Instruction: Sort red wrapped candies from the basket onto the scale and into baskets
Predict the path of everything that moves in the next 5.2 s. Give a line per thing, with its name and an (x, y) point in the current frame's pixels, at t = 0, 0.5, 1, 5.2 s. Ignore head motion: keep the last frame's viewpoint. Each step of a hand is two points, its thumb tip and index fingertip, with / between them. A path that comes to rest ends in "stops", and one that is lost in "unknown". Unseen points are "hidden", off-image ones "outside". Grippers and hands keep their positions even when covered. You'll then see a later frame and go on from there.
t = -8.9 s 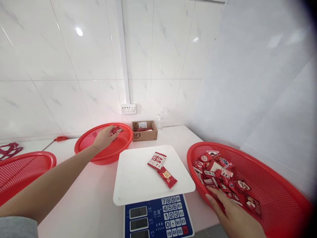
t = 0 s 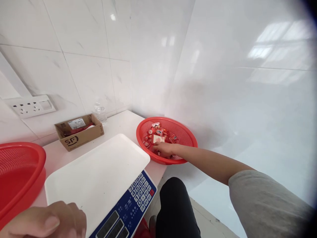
red candy with white label: hidden hidden (154, 125) (110, 184)
right hand: (160, 158)/(152, 153) (160, 134)/(161, 135) (149, 130)/(151, 125) (133, 174)/(127, 172)

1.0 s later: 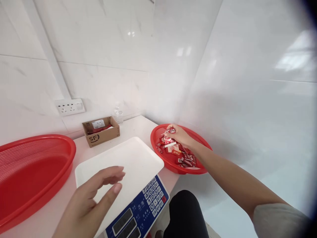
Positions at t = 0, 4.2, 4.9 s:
red candy with white label: (170, 131) (129, 180) (129, 180)
left hand: (116, 181)/(117, 172) (126, 189)/(121, 165) (131, 183)/(125, 164)
right hand: (165, 135)/(166, 131) (151, 174)/(144, 172) (136, 162)/(130, 160)

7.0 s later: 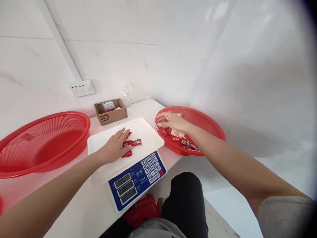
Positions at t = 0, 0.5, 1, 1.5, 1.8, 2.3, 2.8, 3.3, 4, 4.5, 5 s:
red candy packet with black lettering: hidden hidden hidden hidden (188, 132) (162, 120) (119, 145) (122, 155) (123, 158) (124, 157) (141, 136)
dark red packet with white zeros: (162, 120) (132, 142) stops
left hand: (132, 145)/(129, 130) (130, 151)/(126, 134) (105, 145)/(103, 131) (90, 154)/(89, 143) (98, 147)/(96, 135) (114, 149)/(114, 138) (114, 148)/(115, 147) (123, 159)/(120, 161) (124, 162)/(118, 171) (123, 162)/(121, 171) (120, 155)/(122, 147)
right hand: (159, 125)/(156, 119) (135, 141)/(130, 138) unknown

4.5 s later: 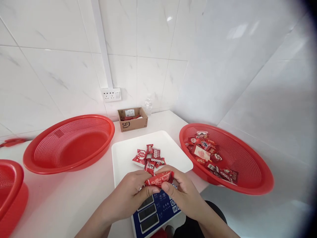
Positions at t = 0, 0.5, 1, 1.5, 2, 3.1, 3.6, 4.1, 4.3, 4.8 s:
red candy packet with black lettering: (159, 178) (170, 154) (164, 155) (166, 153) (164, 154) hidden hidden hidden hidden hidden
left hand: (159, 185)/(155, 195) (148, 172)/(150, 163) (149, 177)/(152, 167) (150, 177)/(153, 167) (149, 178)/(152, 167) (148, 178)/(152, 165) (148, 177)/(152, 166) stops
right hand: (161, 183)/(155, 176) (174, 155)/(170, 151) (169, 156)/(160, 152) (168, 164)/(158, 156) (161, 168)/(160, 165) (151, 146)/(145, 144) (153, 156)/(145, 148) (156, 155)/(148, 151) (153, 150)/(145, 146) (158, 150)/(147, 146)

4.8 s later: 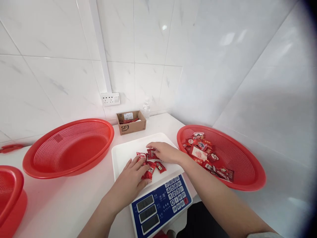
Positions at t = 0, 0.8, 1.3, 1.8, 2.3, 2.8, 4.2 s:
dark red packet with white zeros: (153, 157) (158, 156) (158, 155) (159, 153) (169, 142) (162, 148) hidden
left hand: (150, 179)/(153, 169) (149, 179)/(153, 169) (149, 179)/(152, 169) (149, 179)/(152, 169) (149, 180)/(152, 169) (150, 179)/(153, 169) (164, 164)/(156, 144)
right hand: (157, 151)/(146, 148) (161, 156)/(153, 148) (158, 155)/(153, 146) (158, 154)/(154, 143) (167, 144)/(166, 133) (160, 148)/(160, 138) (198, 169)/(192, 160)

